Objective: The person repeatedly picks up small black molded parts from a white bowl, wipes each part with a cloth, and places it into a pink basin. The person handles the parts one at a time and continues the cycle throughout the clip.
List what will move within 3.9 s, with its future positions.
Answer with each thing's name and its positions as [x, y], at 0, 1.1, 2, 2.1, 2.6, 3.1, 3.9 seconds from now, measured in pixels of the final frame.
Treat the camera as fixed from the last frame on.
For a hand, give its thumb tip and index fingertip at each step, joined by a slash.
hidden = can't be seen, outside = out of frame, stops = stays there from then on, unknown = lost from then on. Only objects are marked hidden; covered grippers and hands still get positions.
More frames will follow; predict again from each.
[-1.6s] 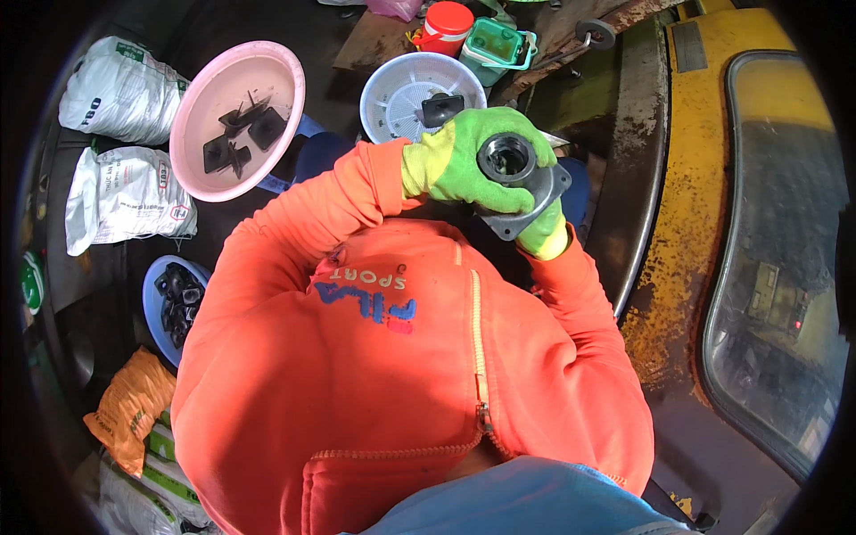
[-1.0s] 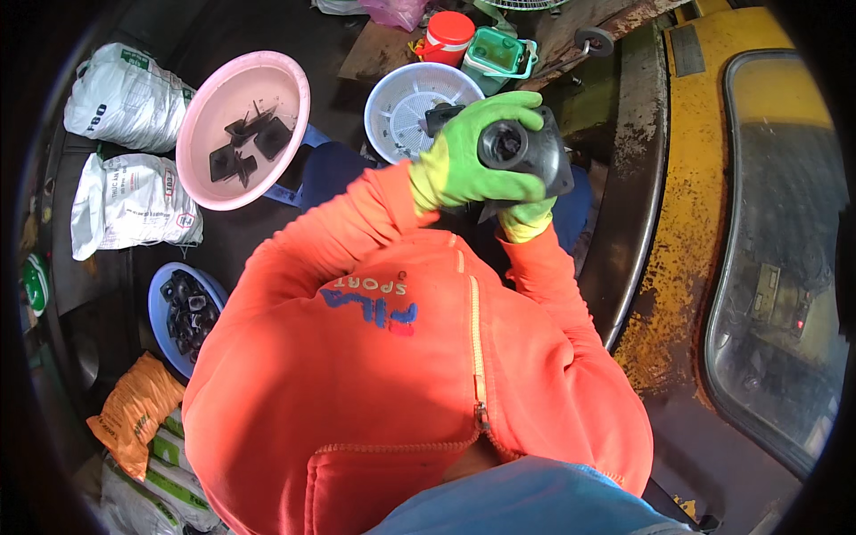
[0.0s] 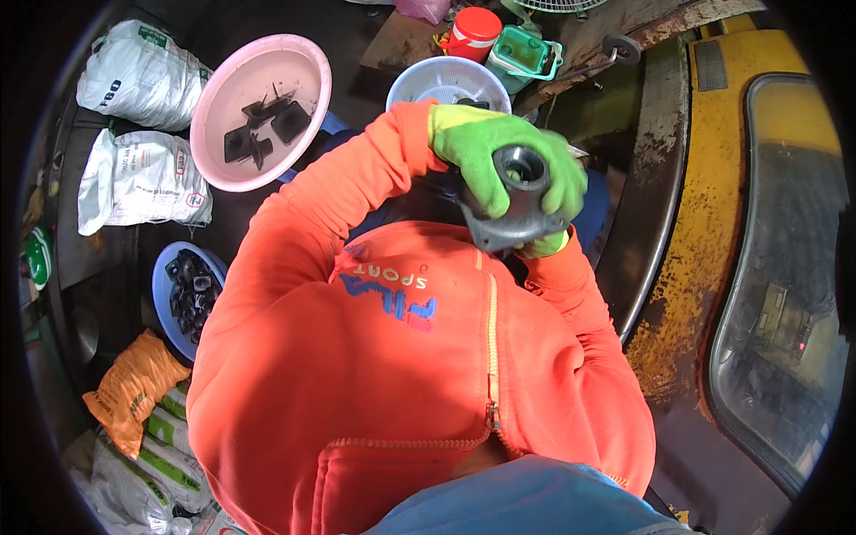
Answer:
black molded part with square flange and round neck: [516, 201] [506, 244] [473, 133] [468, 130] [468, 122] [480, 97] [488, 121]
small trimming knife: hidden hidden [533, 126] [530, 137] [515, 140] [505, 138] [548, 117]
left hand: [491, 222]/[556, 204] [482, 269]/[540, 246] [458, 90]/[501, 95] [458, 89]/[494, 91] [451, 109]/[486, 72] [473, 130]/[481, 46] [500, 211]/[469, 64]
right hand: [476, 190]/[497, 143] [477, 258]/[473, 185] [539, 136]/[549, 110] [539, 151]/[539, 123] [516, 155]/[519, 130] [507, 152]/[497, 133] [526, 124]/[512, 111]

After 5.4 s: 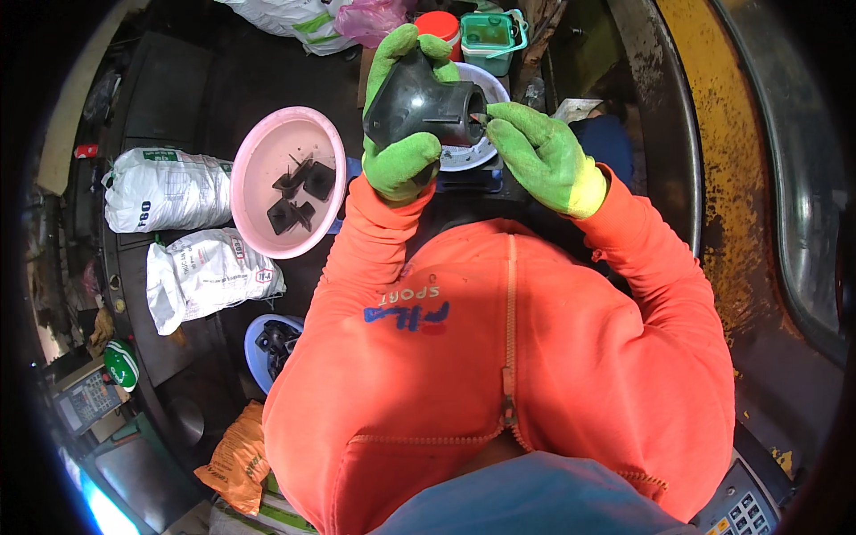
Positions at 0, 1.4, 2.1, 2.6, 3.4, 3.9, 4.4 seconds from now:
black molded part with square flange and round neck: [421, 107] [318, 245] hidden hidden hidden hidden hidden
small trimming knife: [481, 119] [497, 126] [511, 120] [429, 143] hidden hidden hidden
left hand: [431, 146]/[411, 34] [318, 238]/[302, 230] [519, 145]/[519, 117] [450, 145]/[447, 154] [445, 142]/[439, 158] [395, 134]/[408, 137] [408, 103]/[418, 107]
right hand: [490, 136]/[471, 117] [492, 97]/[484, 98] [525, 116]/[517, 95] unknown

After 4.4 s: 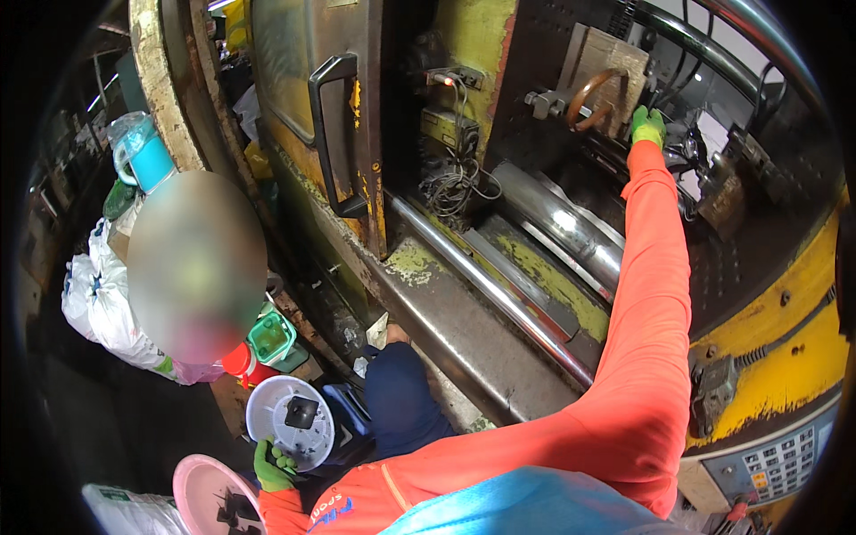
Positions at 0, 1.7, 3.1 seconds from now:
yellow sliding machine door with window: [314, 87] [316, 75] [463, 156]
black molded part with sprue: hidden [248, 527] [235, 516]
left hand: [259, 442]/[268, 441] [253, 529]/[259, 531] [297, 454]/[303, 447]
right hand: [642, 106]/[648, 111] [356, 130]/[359, 122] [553, 316]/[583, 301]

